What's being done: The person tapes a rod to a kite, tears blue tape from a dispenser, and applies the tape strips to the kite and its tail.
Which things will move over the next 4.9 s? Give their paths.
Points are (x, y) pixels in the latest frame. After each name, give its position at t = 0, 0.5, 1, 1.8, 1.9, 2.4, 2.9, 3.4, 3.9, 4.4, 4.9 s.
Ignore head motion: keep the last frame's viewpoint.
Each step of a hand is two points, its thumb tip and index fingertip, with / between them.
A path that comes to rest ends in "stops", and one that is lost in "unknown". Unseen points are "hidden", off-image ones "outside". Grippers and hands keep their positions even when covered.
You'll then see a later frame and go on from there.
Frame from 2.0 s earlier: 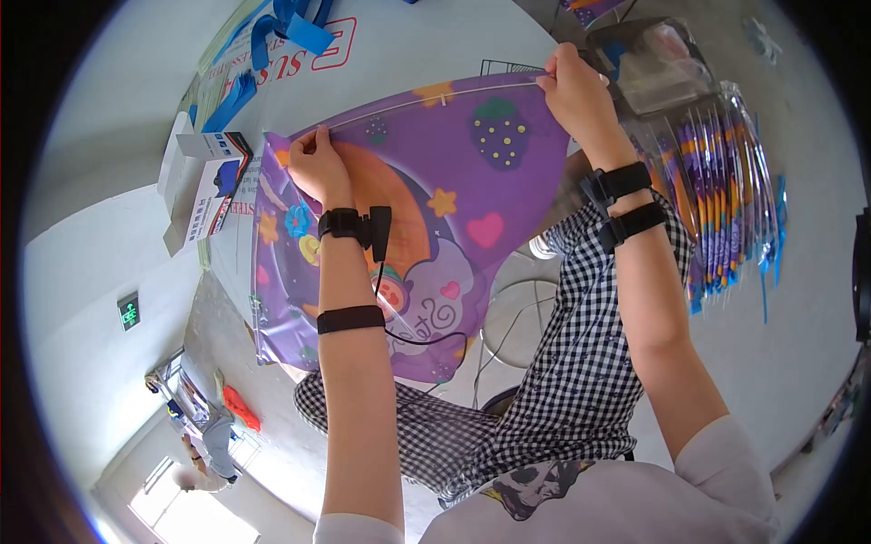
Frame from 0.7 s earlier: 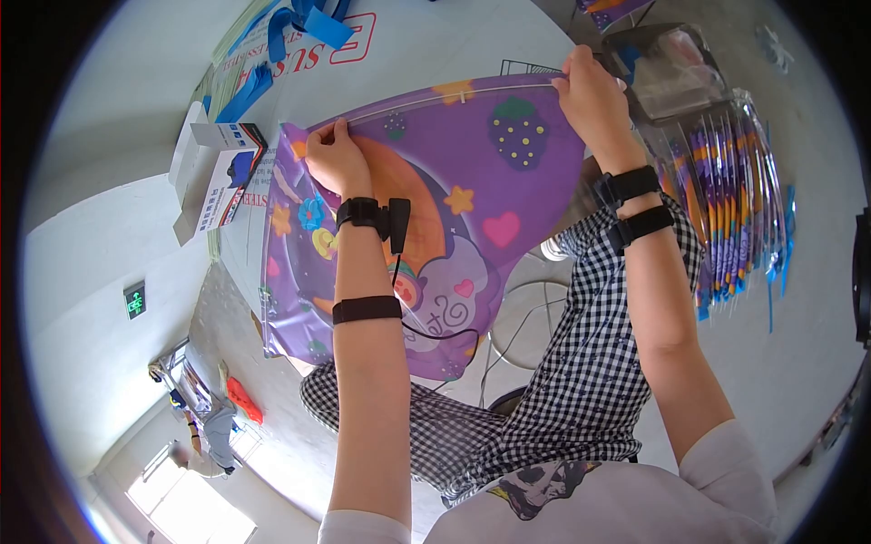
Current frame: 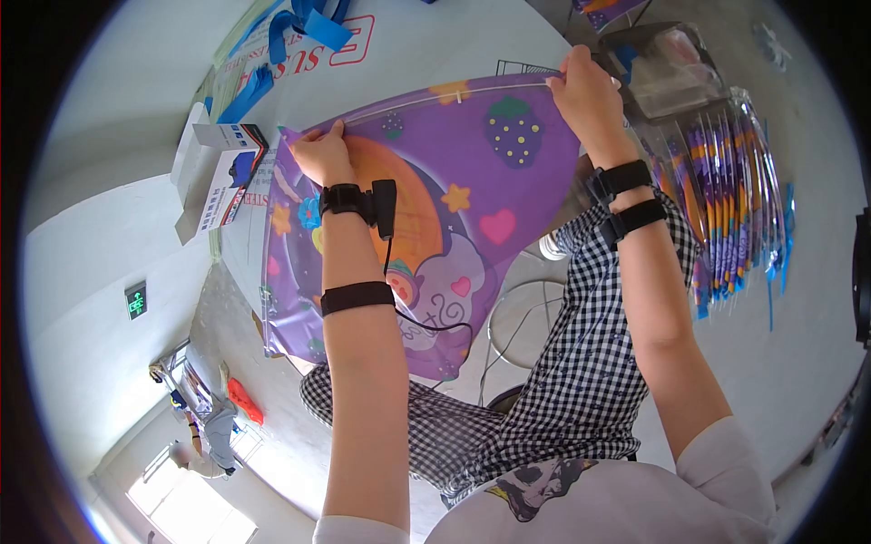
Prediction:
purple printed kite: (412, 220) (413, 218) (413, 218) (421, 219) (421, 217) (401, 220) (404, 211) (418, 204) (421, 196) stops
thin white kite rod: (438, 97) (444, 95) (446, 93) (459, 85) (460, 83) (446, 94) (441, 93) (441, 92) (444, 90) (439, 91) (437, 91)
left hand: (340, 122)/(323, 135) (340, 123)/(320, 133) (333, 125)/(315, 123) (460, 138)/(453, 91) (463, 138)/(454, 89) (377, 151)/(356, 117) (339, 127)/(321, 115) (378, 116)/(350, 109) stops
right hand: (553, 77)/(573, 67) (552, 80)/(576, 69) (572, 72)/(582, 52) (499, 124)/(469, 90) (496, 122)/(467, 94) (532, 125)/(516, 92) (558, 99)/(551, 74) (552, 96)/(546, 74) outside outside outside

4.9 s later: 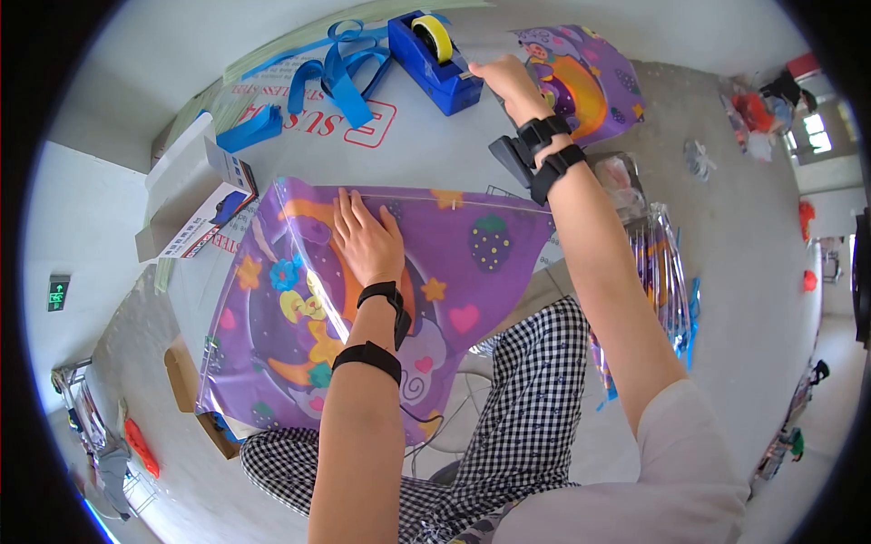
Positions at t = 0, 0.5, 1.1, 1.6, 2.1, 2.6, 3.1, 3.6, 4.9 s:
purple printed kite: (406, 286) (405, 286) (402, 291) (399, 282) (403, 296) (394, 291) stops
thin white kite rod: (438, 200) (438, 199) (442, 198) (457, 201) (444, 217) (435, 212) stops
clear tape strip: (465, 71) (473, 77) (519, 130) (597, 185) hidden hidden hidden hidden hidden
left hand: (380, 209)/(354, 193) (382, 207)/(354, 192) (384, 208)/(354, 192) (512, 281)/(516, 239) (508, 269)/(513, 244) (506, 246)/(511, 224) (506, 246)/(516, 220) (506, 246)/(517, 221) (504, 247)/(522, 225)
right hand: (468, 65)/(485, 66) (472, 81)/(479, 88) (520, 127)/(523, 128) (591, 189)/(592, 184) (557, 232)/(559, 210) (530, 217)/(533, 203) (524, 218)/(527, 203) (530, 216)/(529, 202) (570, 193)/(579, 195)

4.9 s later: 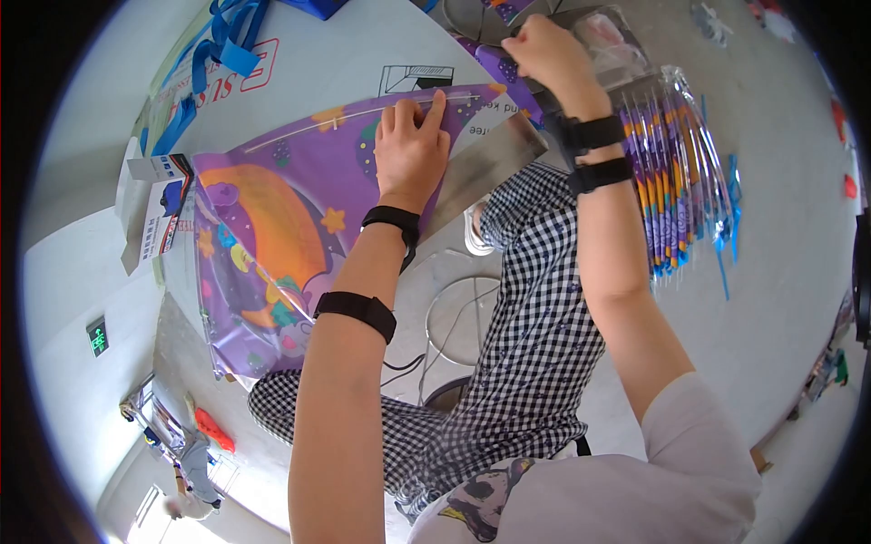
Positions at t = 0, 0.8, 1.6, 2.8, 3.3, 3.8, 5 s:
purple printed kite: (310, 220) (317, 210) (316, 195) (316, 195) (316, 195) (316, 195) (290, 228)
thin white kite rod: (333, 120) (343, 111) (354, 110) (354, 110) (354, 110) (354, 110) (311, 131)
clear tape strip: hidden hidden hidden outside outside (420, 67) hidden
left hand: (431, 130)/(444, 97) (475, 137)/(473, 97) outside outside outside (444, 71)/(417, 41) (417, 141)/(429, 103)
right hand: (507, 43)/(525, 43) (521, 34)/(530, 36) (475, 2)/(479, 5) (480, 5)/(482, 5) outside/(449, 1) (515, 27)/(515, 28) (450, 104)/(461, 108)

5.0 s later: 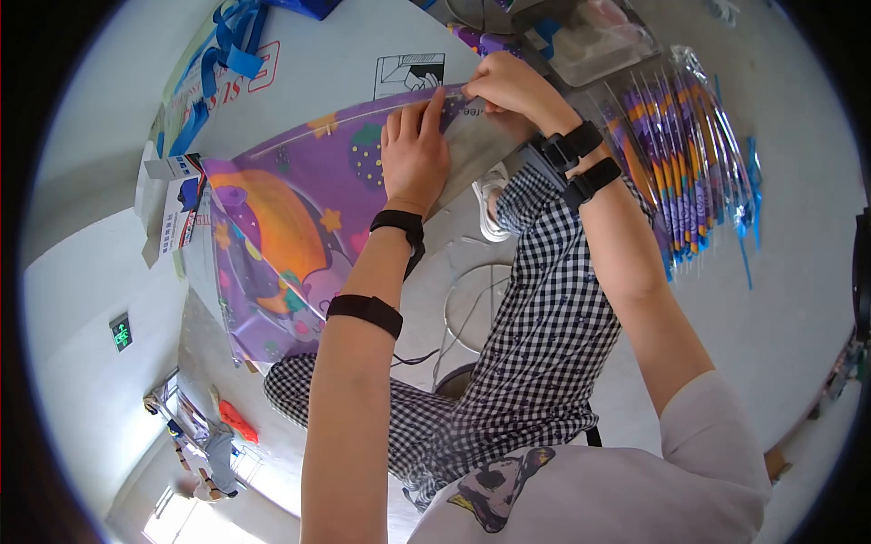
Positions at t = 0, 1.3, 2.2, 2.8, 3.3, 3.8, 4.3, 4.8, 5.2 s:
purple printed kite: (310, 220) (307, 219) (308, 217) (283, 211) (275, 200) (286, 202) (319, 203) (300, 246) (298, 254)
thin white kite rod: (327, 124) (323, 125) (327, 122) (317, 110) (325, 93) (330, 100) (339, 104) (316, 153) (318, 157)
left hand: (433, 129)/(444, 92) (433, 132)/(448, 89) (421, 115)/(424, 75) (443, 55)/(437, 51) (447, 36)/(442, 33) (452, 43)/(447, 40) (471, 143)/(468, 102) (445, 174)/(445, 154) (456, 183)/(448, 162)
right hand: (464, 92)/(476, 95) (486, 94)/(523, 95) (470, 84)/(478, 63) (469, 42)/(472, 33) (472, 43)/(470, 28) (484, 49)/(486, 31) (476, 41)/(472, 31) (462, 131)/(456, 123) (481, 143)/(467, 129)

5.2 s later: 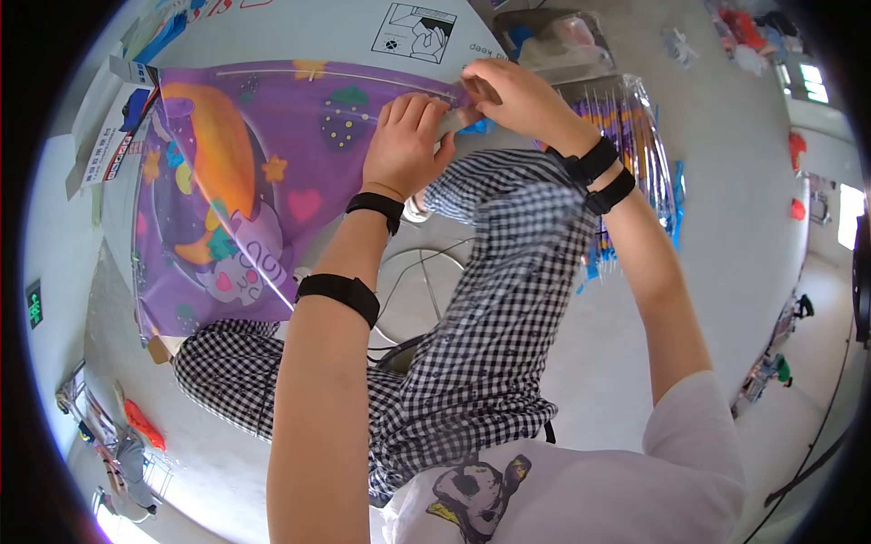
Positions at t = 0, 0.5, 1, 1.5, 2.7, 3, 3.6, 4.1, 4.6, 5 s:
thin white kite rod: (313, 71) (317, 75) (321, 83) (323, 83) stops
left hand: (446, 132)/(447, 108) (442, 140)/(446, 126) (449, 142)/(444, 136) (449, 143)/(447, 136) (438, 151)/(462, 140) (438, 152)/(462, 141) (442, 149)/(462, 138) (437, 148)/(463, 136) (443, 146)/(464, 136) (444, 145)/(464, 136)
right hand: (483, 98)/(475, 82) (478, 127)/(468, 104) (479, 151)/(472, 121) (479, 145)/(479, 134) (471, 126)/(480, 125) (471, 117)/(480, 118) (473, 112)/(480, 110) (475, 101)/(478, 99) (475, 91)/(476, 93) (474, 90)/(476, 85)

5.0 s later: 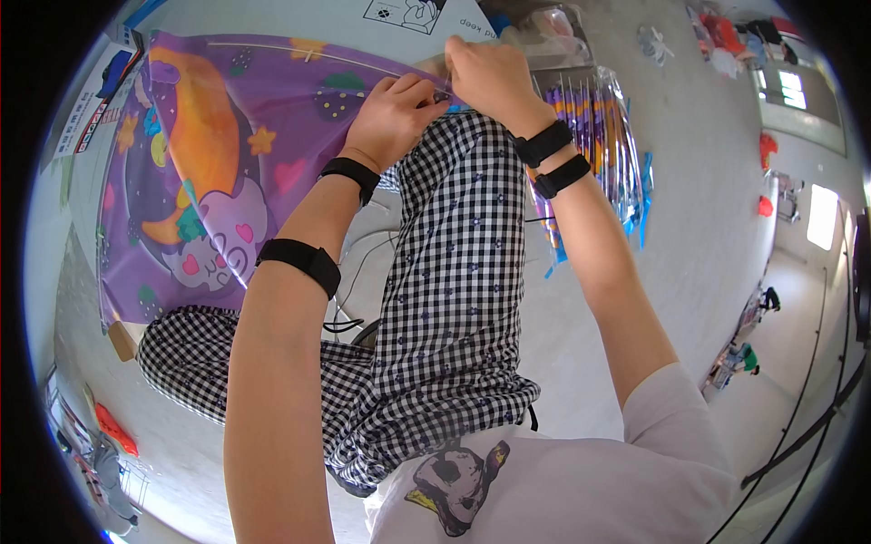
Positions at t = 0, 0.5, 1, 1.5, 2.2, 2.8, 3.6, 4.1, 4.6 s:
purple printed kite: (240, 152) (242, 143) (258, 131) stops
thin white kite rod: (312, 52) (311, 33) (332, 26) stops
left hand: (425, 114)/(446, 105) (426, 100)/(437, 85) (434, 72)/(438, 49) (442, 84)/(456, 59) (450, 90)/(460, 68) stops
right hand: (458, 62)/(460, 57) (463, 41)/(467, 41) (477, 56)/(476, 47) (490, 64)/(485, 60) (487, 75)/(488, 56) (489, 71)/(493, 65) (487, 55)/(494, 53) (478, 40)/(484, 36) (476, 40)/(481, 31)

